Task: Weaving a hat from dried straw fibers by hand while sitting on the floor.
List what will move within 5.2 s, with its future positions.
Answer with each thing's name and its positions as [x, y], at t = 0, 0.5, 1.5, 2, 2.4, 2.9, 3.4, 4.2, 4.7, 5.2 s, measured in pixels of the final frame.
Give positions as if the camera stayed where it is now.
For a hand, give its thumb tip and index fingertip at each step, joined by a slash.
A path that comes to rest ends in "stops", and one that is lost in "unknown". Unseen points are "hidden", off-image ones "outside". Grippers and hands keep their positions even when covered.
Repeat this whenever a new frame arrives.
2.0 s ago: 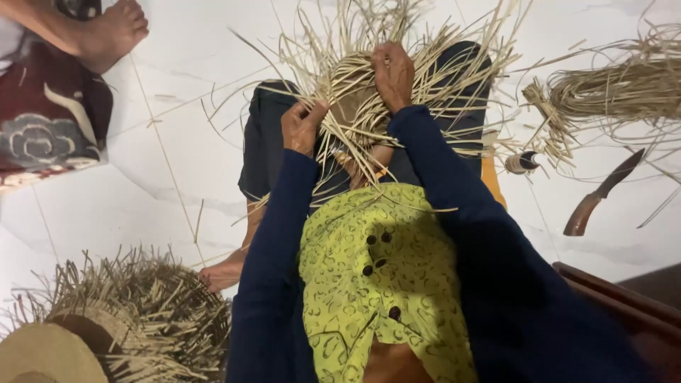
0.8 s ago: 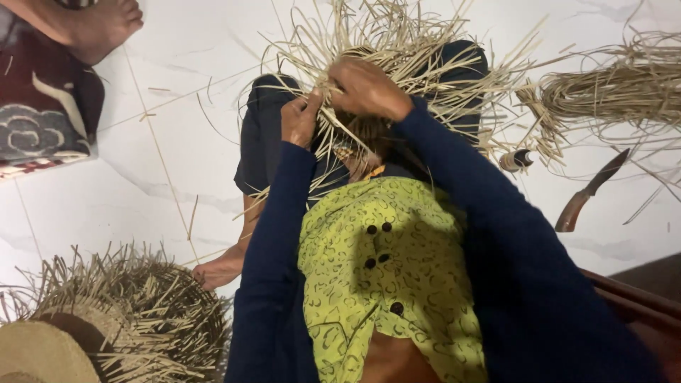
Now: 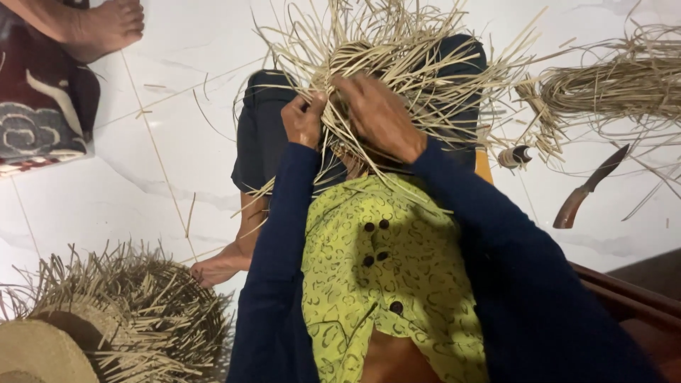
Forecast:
partly woven straw hat: [360, 83] [359, 78] [354, 84] [359, 80] [361, 84] [359, 91] [358, 91] [350, 88] [352, 87] [347, 90]
left hand: [322, 94]/[320, 101] [311, 87]/[321, 96] [320, 93]/[318, 96] [321, 93]/[319, 94] [316, 97]/[318, 97] [323, 100]/[317, 106] [316, 119]/[311, 118] [307, 120]/[309, 118] [309, 118]/[306, 115] [302, 119]/[301, 116]
right hand: [352, 103]/[334, 84] [339, 119]/[333, 100] unknown

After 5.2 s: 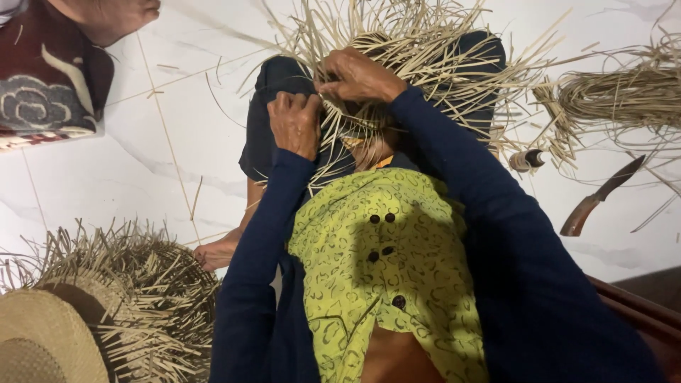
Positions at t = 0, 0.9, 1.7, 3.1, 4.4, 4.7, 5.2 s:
left hand: [316, 104]/[315, 101] [314, 107]/[304, 95] [322, 104]/[322, 103] [321, 99]/[322, 95] [332, 92]/[332, 90] stops
right hand: [320, 92]/[340, 85] [318, 101]/[327, 86] [332, 104]/[326, 105] [324, 93]/[335, 91] [331, 86]/[338, 82] [347, 96]/[345, 102] [341, 68]/[339, 67]

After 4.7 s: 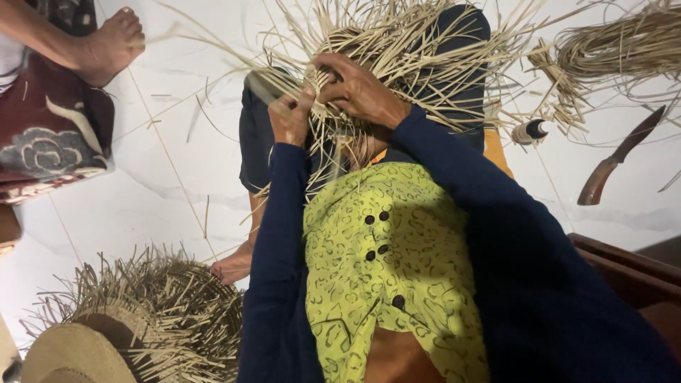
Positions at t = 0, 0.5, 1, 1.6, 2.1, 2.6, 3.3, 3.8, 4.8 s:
left hand: [308, 91]/[309, 94] [309, 92]/[307, 92] [309, 94]/[308, 95] [315, 85]/[315, 98] [212, 77]/[231, 86] [253, 127]/[260, 123] [251, 124]/[255, 121] [248, 126]/[251, 122] [241, 127]/[249, 125]
right hand: [324, 96]/[323, 102] [312, 70]/[311, 69] [306, 82]/[313, 78] [325, 139]/[328, 141] [367, 168]/[364, 177] [600, 61]/[607, 52] [603, 52]/[609, 44] [592, 64]/[591, 57] [591, 67]/[598, 55]

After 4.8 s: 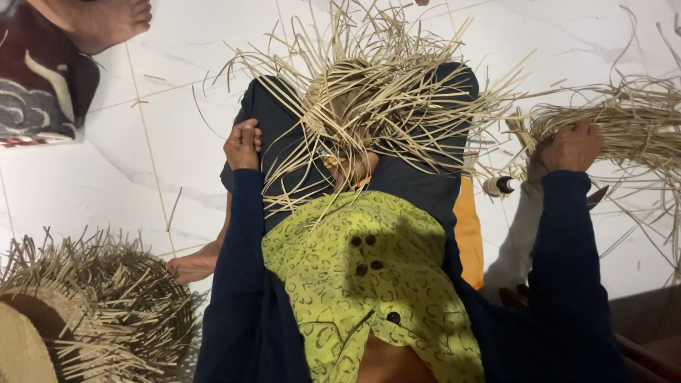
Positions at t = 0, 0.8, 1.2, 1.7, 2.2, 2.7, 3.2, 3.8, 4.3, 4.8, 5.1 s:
single straw strand: hidden hidden hidden hidden [399, 145] [386, 119] [334, 95] [298, 118] [288, 131] hidden hidden
left hand: [248, 124]/[255, 124] [253, 123]/[258, 120] [249, 124]/[255, 122] [253, 143]/[256, 143] [386, 157]/[398, 136] [272, 143]/[273, 148] [288, 130]/[290, 128] [267, 142]/[270, 152] [247, 171]/[250, 178] [296, 118]/[292, 116] [307, 112]/[309, 117]
right hand: [559, 142]/[565, 134] [565, 145]/[565, 144] [555, 145]/[560, 143] [566, 134]/[570, 141] [417, 151]/[410, 142] [501, 93]/[497, 96] [404, 70]/[397, 66] [326, 88]/[330, 86] [330, 90]/[334, 89] [330, 93]/[335, 91] [331, 86]/[336, 86]

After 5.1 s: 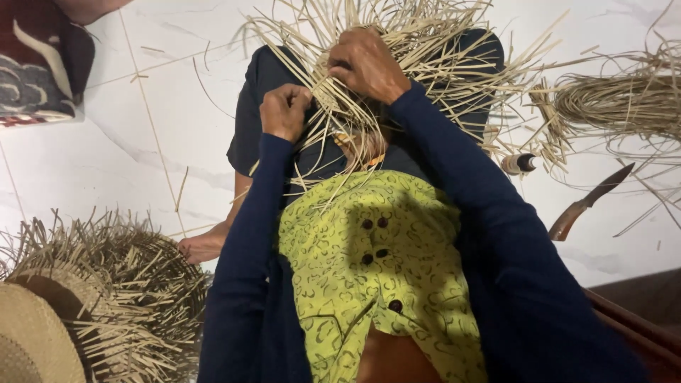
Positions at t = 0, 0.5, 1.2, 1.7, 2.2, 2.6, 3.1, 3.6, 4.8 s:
left hand: [305, 95]/[307, 100] [307, 98]/[311, 100] [309, 100]/[311, 92] [306, 97]/[313, 100] [310, 94]/[313, 96] [305, 89]/[311, 95] [311, 89]/[312, 90] [311, 87]/[309, 85] [312, 80]/[311, 86]
right hand: [330, 66]/[336, 65] [323, 74]/[325, 81] [316, 87]/[319, 79] [319, 98]/[321, 104] [323, 80]/[315, 92] [308, 78]/[309, 69] [326, 79]/[316, 74] [318, 70]/[316, 72] [319, 60]/[318, 58]

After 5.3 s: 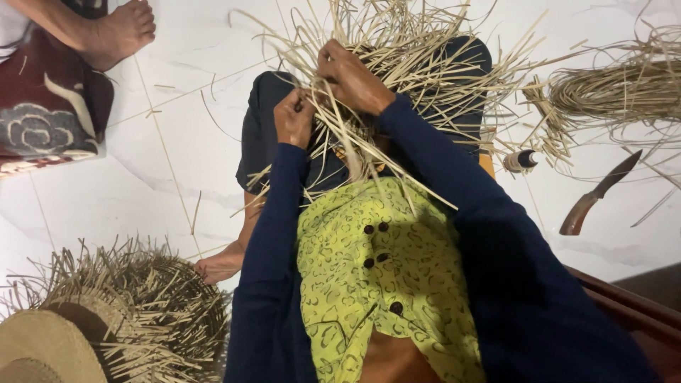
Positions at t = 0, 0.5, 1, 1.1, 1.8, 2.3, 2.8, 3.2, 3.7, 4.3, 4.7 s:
single straw strand: hidden hidden hidden hidden hidden hidden hidden hidden [390, 125] [544, 110] [482, 107]
left hand: [314, 98]/[315, 101] [311, 101]/[314, 101] [316, 93]/[319, 95] [319, 93]/[320, 93] [319, 89]/[317, 106] [327, 90]/[320, 109] [326, 92]/[321, 108] [327, 90]/[318, 108] [328, 90]/[322, 106] [209, 51]/[214, 61] [404, 148]/[394, 120]
right hand: [316, 81]/[323, 81] [311, 61]/[316, 62] [334, 115]/[332, 113] [335, 129]/[334, 122] [371, 110]/[366, 103] [329, 114]/[343, 118] [339, 120]/[351, 130] [339, 121]/[347, 128] [447, 146]/[446, 145] [470, 153]/[458, 145] [415, 155]/[414, 151]

